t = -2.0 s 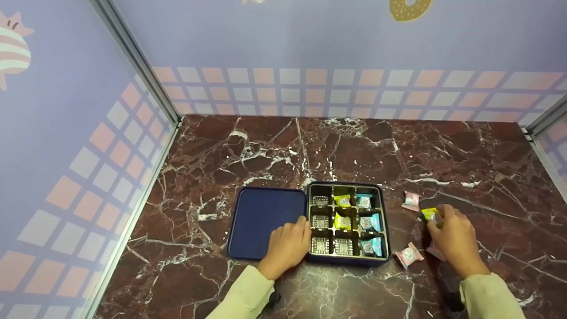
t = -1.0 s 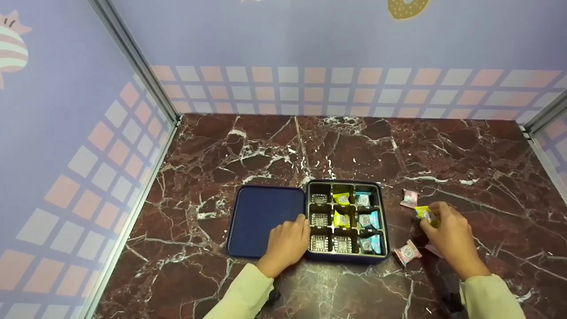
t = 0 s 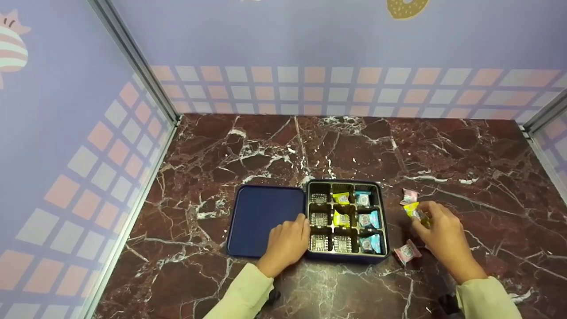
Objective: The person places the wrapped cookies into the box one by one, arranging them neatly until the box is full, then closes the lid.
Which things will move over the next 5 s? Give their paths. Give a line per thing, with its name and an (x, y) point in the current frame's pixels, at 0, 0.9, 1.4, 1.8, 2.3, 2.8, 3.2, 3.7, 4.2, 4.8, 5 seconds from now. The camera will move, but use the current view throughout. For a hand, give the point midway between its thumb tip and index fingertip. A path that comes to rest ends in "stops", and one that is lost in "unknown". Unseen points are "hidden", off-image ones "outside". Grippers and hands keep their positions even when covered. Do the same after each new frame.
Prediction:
yellow wrapped cookie: (414, 211) (403, 211) (389, 211) (369, 220) (353, 228) (343, 233) (340, 237) (341, 242) stops
right hand: (413, 211) (403, 212) (388, 214) (369, 221) (352, 229) (342, 233) (339, 237) (341, 238) (350, 232) (372, 225) (383, 226)

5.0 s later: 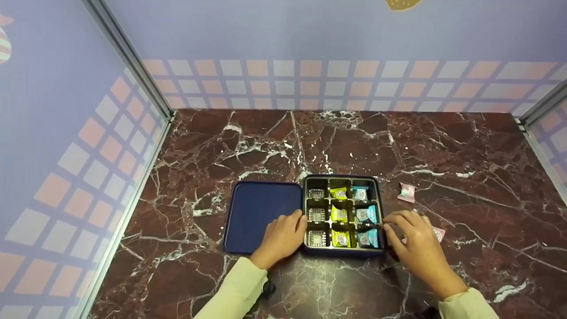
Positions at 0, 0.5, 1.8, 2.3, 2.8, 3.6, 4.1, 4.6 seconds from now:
pink wrapped cookie: hidden hidden (409, 239) (406, 234) (402, 228) (382, 222) (355, 227) (331, 232)
right hand: (381, 220) (395, 227) (401, 228) (400, 223) (396, 221) (374, 224) (349, 225) (323, 229)

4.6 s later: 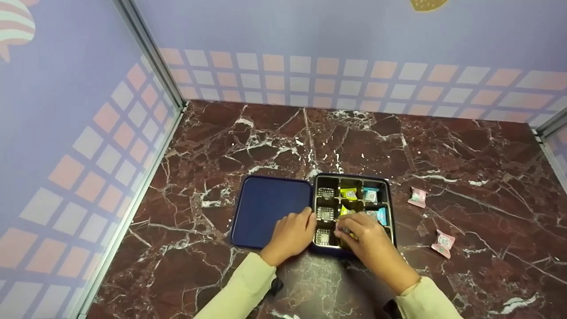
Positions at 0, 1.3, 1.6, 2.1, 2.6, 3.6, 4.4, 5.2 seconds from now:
pink wrapped cookie: (340, 231) (323, 236) stops
right hand: (333, 228) (327, 226) (345, 220) (373, 217) (398, 218) (429, 229) stops

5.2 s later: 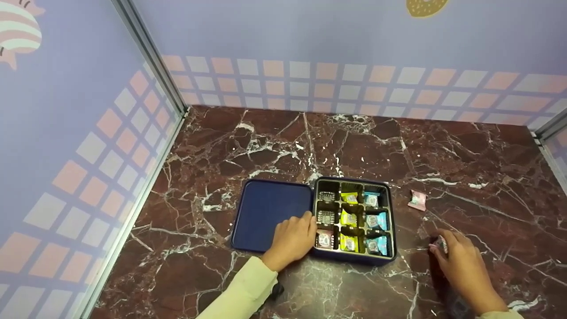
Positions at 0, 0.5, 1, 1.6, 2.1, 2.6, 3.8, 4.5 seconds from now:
pink wrapped cookie: (441, 245) (436, 242) (431, 238) (416, 229) (403, 222) (379, 217) (335, 213) (326, 212)
right hand: (429, 234) (426, 235) (421, 231) (404, 221) (391, 216) (372, 212) (326, 208) (317, 206)

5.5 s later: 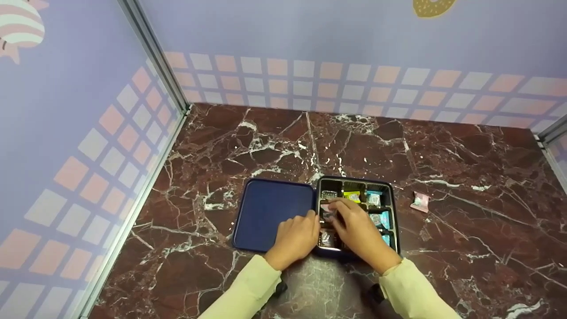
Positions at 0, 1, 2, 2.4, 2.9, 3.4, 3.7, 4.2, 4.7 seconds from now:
pink wrapped cookie: (420, 202) (420, 202) (420, 202) (420, 202) (418, 205) (414, 211) (415, 213) (417, 215) (412, 210)
right hand: (326, 209) (366, 206) (407, 199) (411, 198) (413, 200) (412, 207) (413, 211) (415, 212) (408, 207)

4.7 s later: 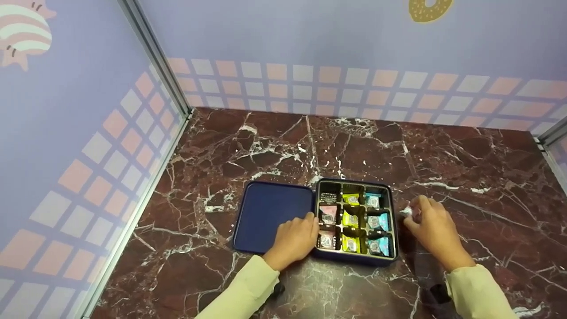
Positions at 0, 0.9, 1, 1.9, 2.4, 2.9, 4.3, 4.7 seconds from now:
pink wrapped cookie: (408, 212) (393, 202) (391, 200) (354, 191) (338, 189) (327, 189) (328, 195) (328, 195)
left hand: (310, 220) (311, 220) (310, 220) (311, 220) (311, 220) (310, 220) (306, 218) (301, 232)
right hand: (407, 209) (393, 198) (390, 197) (351, 190) (339, 184) (326, 184) (350, 200) (366, 202)

